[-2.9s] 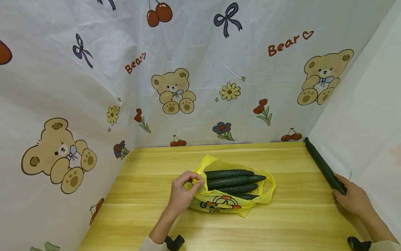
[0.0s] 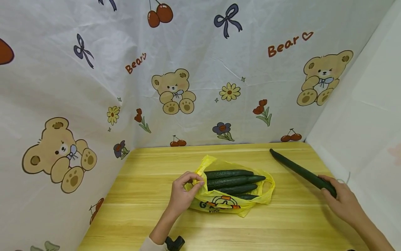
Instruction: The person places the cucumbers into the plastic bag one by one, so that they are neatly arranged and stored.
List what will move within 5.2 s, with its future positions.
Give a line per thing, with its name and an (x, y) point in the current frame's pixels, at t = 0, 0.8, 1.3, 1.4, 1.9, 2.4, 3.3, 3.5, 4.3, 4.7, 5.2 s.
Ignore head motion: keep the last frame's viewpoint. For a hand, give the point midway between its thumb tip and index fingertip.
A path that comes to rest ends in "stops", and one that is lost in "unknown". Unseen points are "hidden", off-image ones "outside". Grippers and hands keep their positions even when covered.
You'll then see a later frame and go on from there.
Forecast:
long dark green cucumber: (303, 172) (296, 174) (294, 175) (293, 174) (291, 174) (286, 178) (274, 190) (267, 190) (252, 187) (241, 186) (237, 185)
right hand: (325, 183) (319, 183) (317, 183) (317, 183) (317, 183) (313, 185) (303, 193) (297, 190) (276, 186) (263, 184) (258, 183)

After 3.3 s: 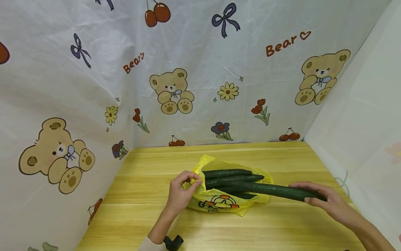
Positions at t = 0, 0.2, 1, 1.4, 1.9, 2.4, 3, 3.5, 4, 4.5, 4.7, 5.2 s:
long dark green cucumber: (273, 190) (265, 189) (250, 187) (240, 186) (235, 185) (229, 186) (225, 188) (224, 190) (228, 191) (228, 191) (228, 191) hidden
left hand: (203, 182) (203, 182) (203, 181) (202, 181) (205, 181) (205, 180) (203, 178) (202, 177) (201, 177) (202, 177) (201, 177) (197, 174)
right hand: (301, 192) (295, 189) (275, 185) (262, 183) (257, 183) (248, 184) (242, 187) (242, 193) (260, 189) (270, 198) (275, 194) (280, 172)

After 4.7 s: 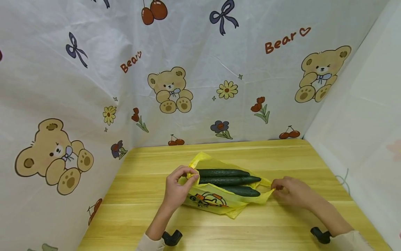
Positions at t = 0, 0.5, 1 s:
yellow plastic bag with duck print: (222, 192) (221, 189) (221, 178)
left hand: (200, 176) (197, 174) (191, 159)
right hand: (275, 193) (280, 170) (274, 139)

